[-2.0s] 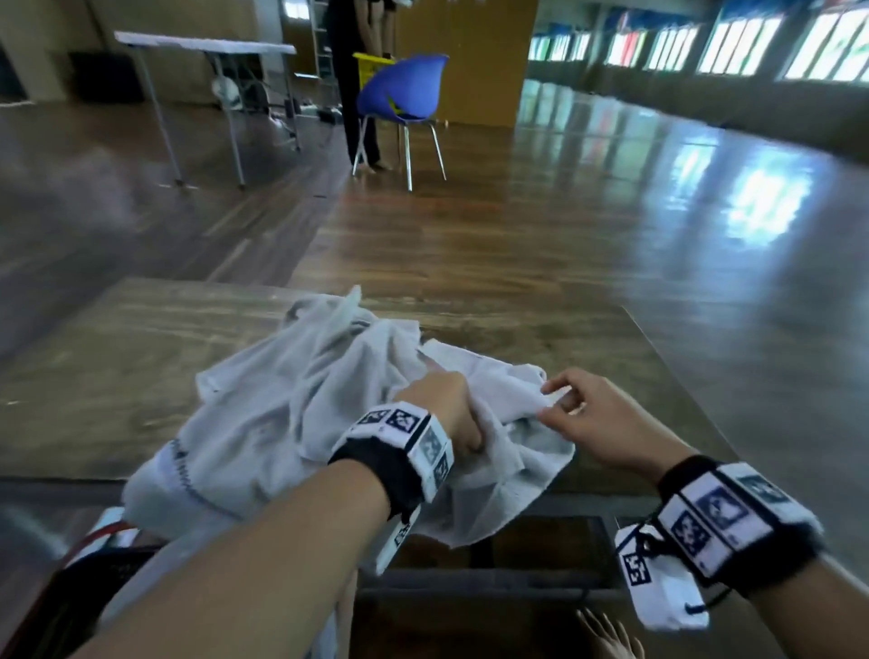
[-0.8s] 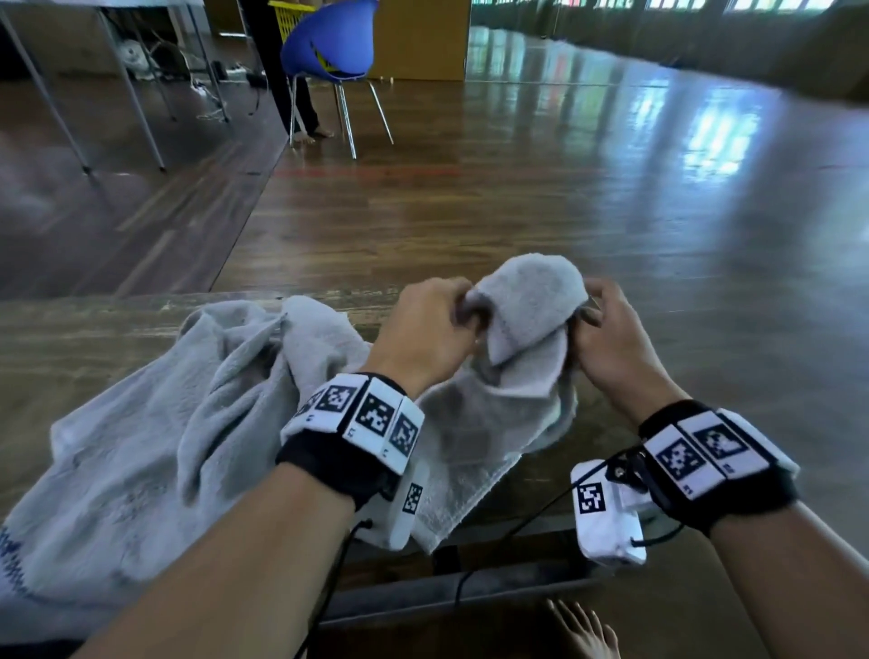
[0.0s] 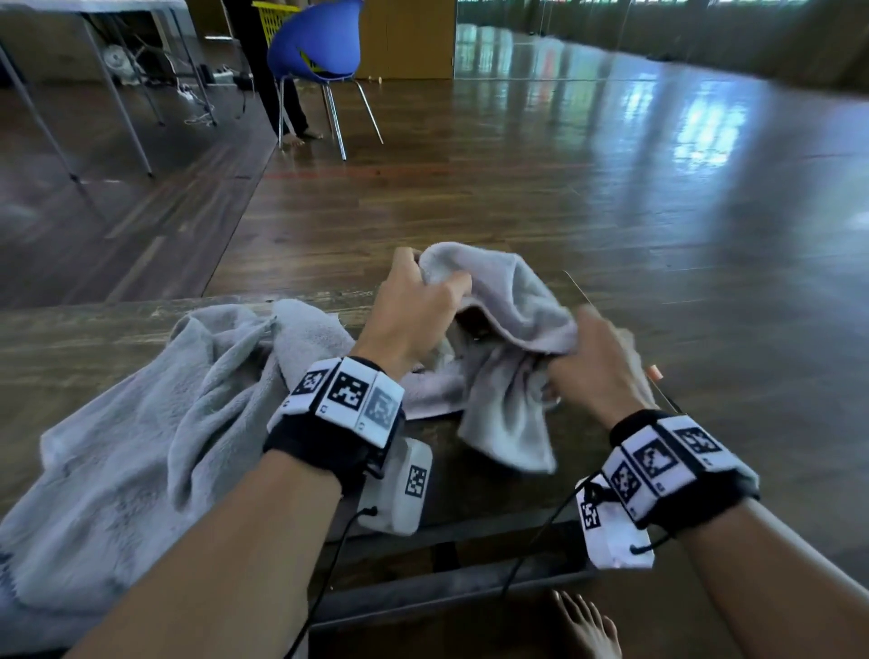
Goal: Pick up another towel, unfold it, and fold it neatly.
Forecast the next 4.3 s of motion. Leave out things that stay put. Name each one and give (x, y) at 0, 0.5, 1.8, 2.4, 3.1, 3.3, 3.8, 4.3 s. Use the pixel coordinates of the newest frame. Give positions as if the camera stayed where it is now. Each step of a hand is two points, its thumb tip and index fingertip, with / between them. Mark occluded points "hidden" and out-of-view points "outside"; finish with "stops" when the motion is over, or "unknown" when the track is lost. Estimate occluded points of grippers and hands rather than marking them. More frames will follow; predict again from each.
light grey towel with checkered stripe: (505, 347) (491, 343) (508, 320) (537, 432) (481, 217) (429, 139) (416, 240) (430, 237)
left hand: (463, 273)/(444, 270) (497, 306)/(486, 331) (448, 254)/(452, 274) (470, 352)/(435, 374) (443, 192)/(438, 225) (372, 155)/(375, 168) (328, 209)/(333, 240) (347, 220)/(351, 253)
right hand: (557, 362)/(565, 340) (481, 362)/(506, 294) (614, 267)/(608, 287) (615, 443)/(632, 454) (541, 169)/(530, 175) (497, 126)/(484, 112) (505, 226)/(490, 219) (540, 198)/(522, 188)

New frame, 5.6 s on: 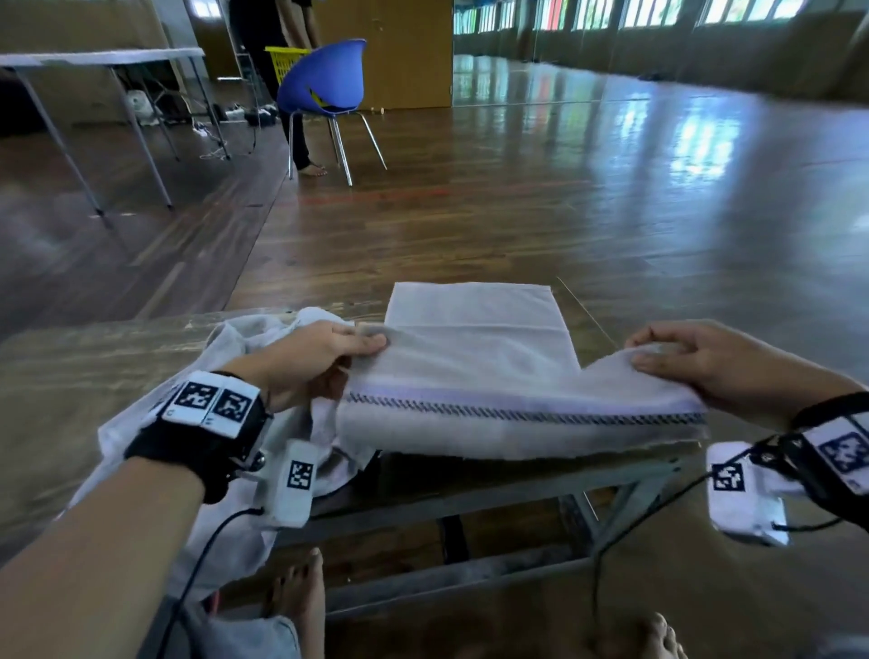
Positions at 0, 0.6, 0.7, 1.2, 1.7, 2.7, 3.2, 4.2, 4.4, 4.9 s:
light grey towel with checkered stripe: (496, 374) (479, 380) (479, 381) (477, 421) (480, 408) (477, 433) (481, 425) (484, 432) (485, 434) (489, 406)
left hand: (388, 343)/(389, 365) (404, 347)/(377, 358) (401, 343)/(376, 355) (377, 375)/(367, 390) (386, 330)/(363, 343) (377, 336)/(362, 353) (403, 355)/(395, 359) (366, 394)/(356, 393) (377, 376)/(370, 386) (380, 325)/(379, 317)
right hand: (625, 363)/(623, 369) (562, 375)/(571, 391) (562, 376)/(573, 393) (593, 416)/(605, 430) (569, 355)/(574, 363) (590, 362)/(596, 371) (556, 360)/(561, 358) (588, 377)/(585, 373) (579, 372)/(579, 380) (610, 318)/(602, 301)

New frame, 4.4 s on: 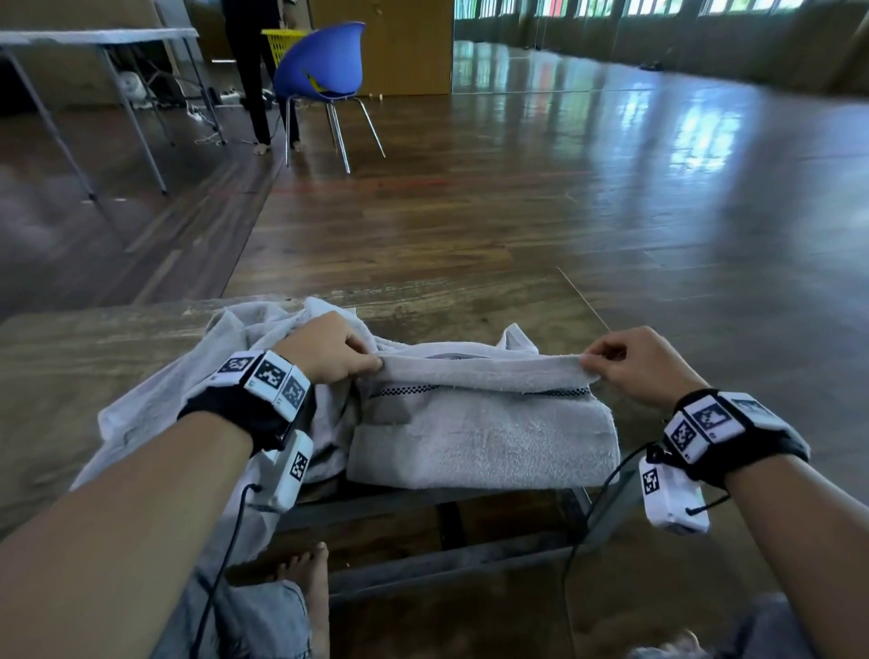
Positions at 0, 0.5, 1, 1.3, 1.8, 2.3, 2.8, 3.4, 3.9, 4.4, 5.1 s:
light grey towel with checkered stripe: (485, 421) (490, 394) (493, 386) (528, 271) (540, 395) (558, 212) (548, 385) (530, 372) (526, 372) (536, 273) (518, 336)
left hand: (378, 363)/(371, 373) (382, 312)/(381, 304) (391, 276)/(390, 295) (369, 158)/(371, 165) (413, 335)/(409, 351) (429, 155)/(435, 163) (413, 340)/(410, 355) (437, 321)/(431, 331) (436, 323)/(431, 330) (424, 277)/(422, 268) (416, 344)/(399, 351)
right hand: (579, 361)/(579, 369) (611, 308)/(603, 291) (612, 302)/(611, 309) (737, 182)/(744, 175) (691, 382)/(686, 386) (713, 211)/(717, 214) (691, 379)/(692, 386) (619, 337)/(621, 342) (610, 344)/(610, 347) (651, 305)/(655, 294) (611, 366)/(634, 390)

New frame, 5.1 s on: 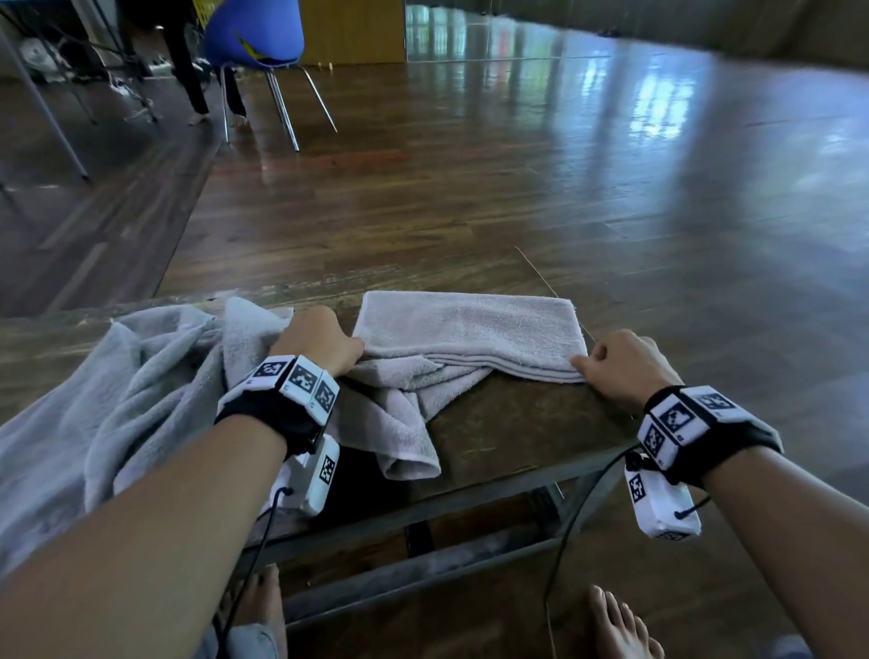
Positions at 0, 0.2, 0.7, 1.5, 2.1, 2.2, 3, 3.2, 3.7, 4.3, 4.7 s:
left hand: (356, 345)/(335, 356) (347, 337)/(327, 341) (344, 338)/(325, 341) (344, 259)/(352, 271) (342, 346)/(325, 350) (345, 347)/(331, 352) (462, 316)/(461, 301) (453, 330)/(448, 309) (451, 337)/(437, 310) (393, 333)/(377, 307) (395, 335)/(356, 340)
right hand: (574, 357)/(599, 383) (589, 342)/(609, 360) (585, 357)/(605, 377) (604, 268)/(600, 277) (586, 364)/(609, 377) (581, 364)/(603, 374) (465, 331)/(462, 299) (459, 344)/(455, 311) (459, 348)/(494, 306) (489, 350)/(542, 313) (481, 362)/(489, 332)

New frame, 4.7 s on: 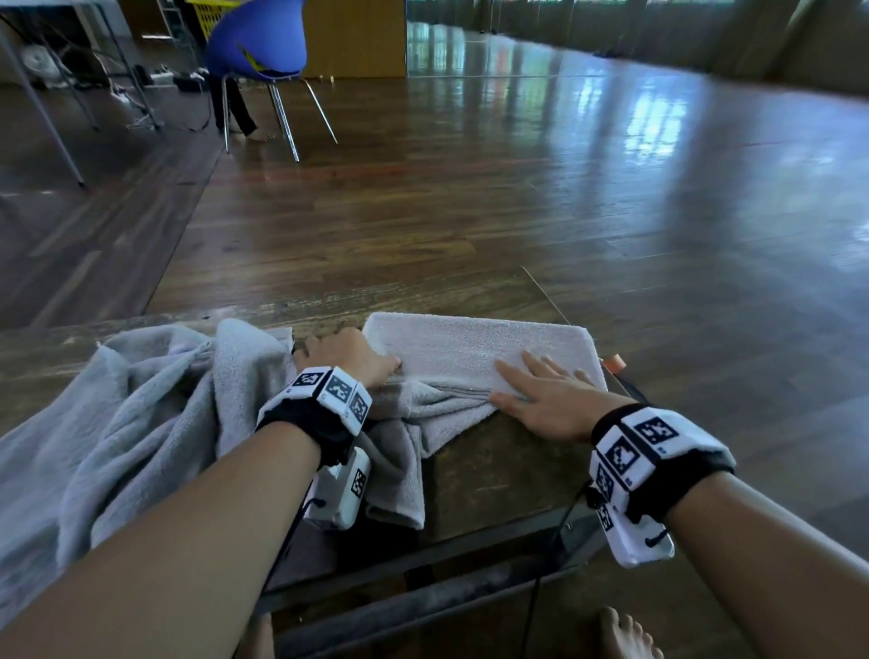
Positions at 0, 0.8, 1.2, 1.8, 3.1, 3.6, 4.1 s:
light grey towel with checkered stripe: (478, 353) (553, 363) (556, 364) (554, 369) (559, 420) (575, 426) (575, 426)
left hand: (399, 360)/(357, 364) (543, 395)/(544, 354) (533, 391)/(540, 364) (532, 356)/(517, 329) (591, 463)/(575, 450) (601, 432)/(574, 429) (561, 379)/(550, 386)
right hand: (490, 393)/(497, 358) (584, 355)/(577, 362) (586, 370)/(600, 351) (573, 375)/(594, 386) (611, 419)/(632, 447) (617, 414)/(622, 427) (609, 426)/(620, 439)

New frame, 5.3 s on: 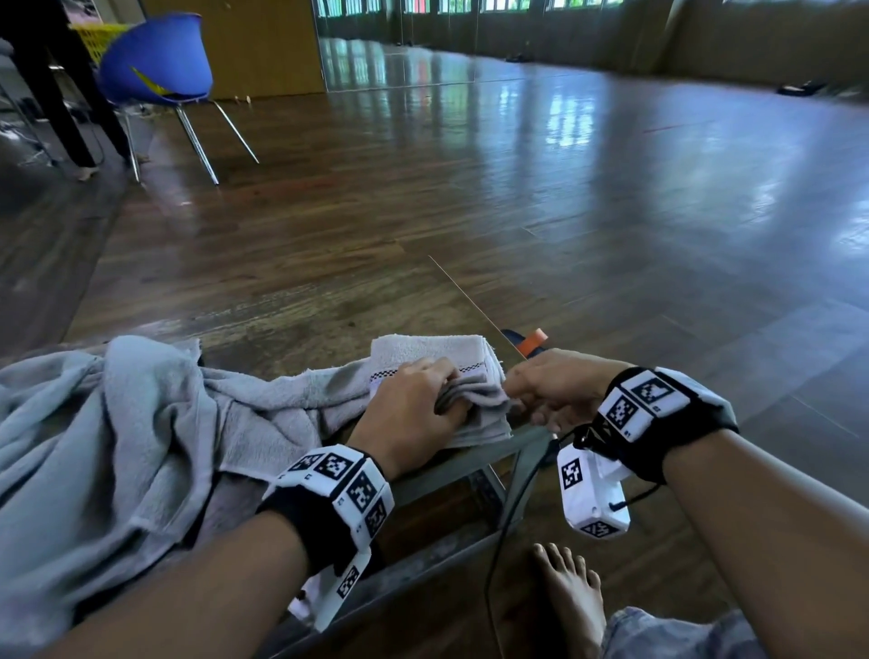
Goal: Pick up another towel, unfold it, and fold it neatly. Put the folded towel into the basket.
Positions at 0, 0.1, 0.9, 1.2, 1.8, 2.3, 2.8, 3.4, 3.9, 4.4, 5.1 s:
light grey towel with checkered stripe: (448, 380) (450, 381) (445, 381) (443, 383) (436, 380) (438, 390) (429, 390) outside outside outside outside
left hand: (474, 396)/(463, 395) (471, 394)/(458, 395) (492, 418)/(476, 401) (500, 429)/(488, 409) (462, 403)/(451, 358) (432, 394)/(411, 351) (411, 374)/(393, 383) outside unknown
right hand: (497, 401)/(505, 406) (497, 380)/(500, 383) (488, 373)/(509, 404) (483, 380)/(514, 406) (460, 369)/(466, 340) (456, 380)/(480, 345) (443, 381)/(472, 344) outside/(32, 217) outside outside outside

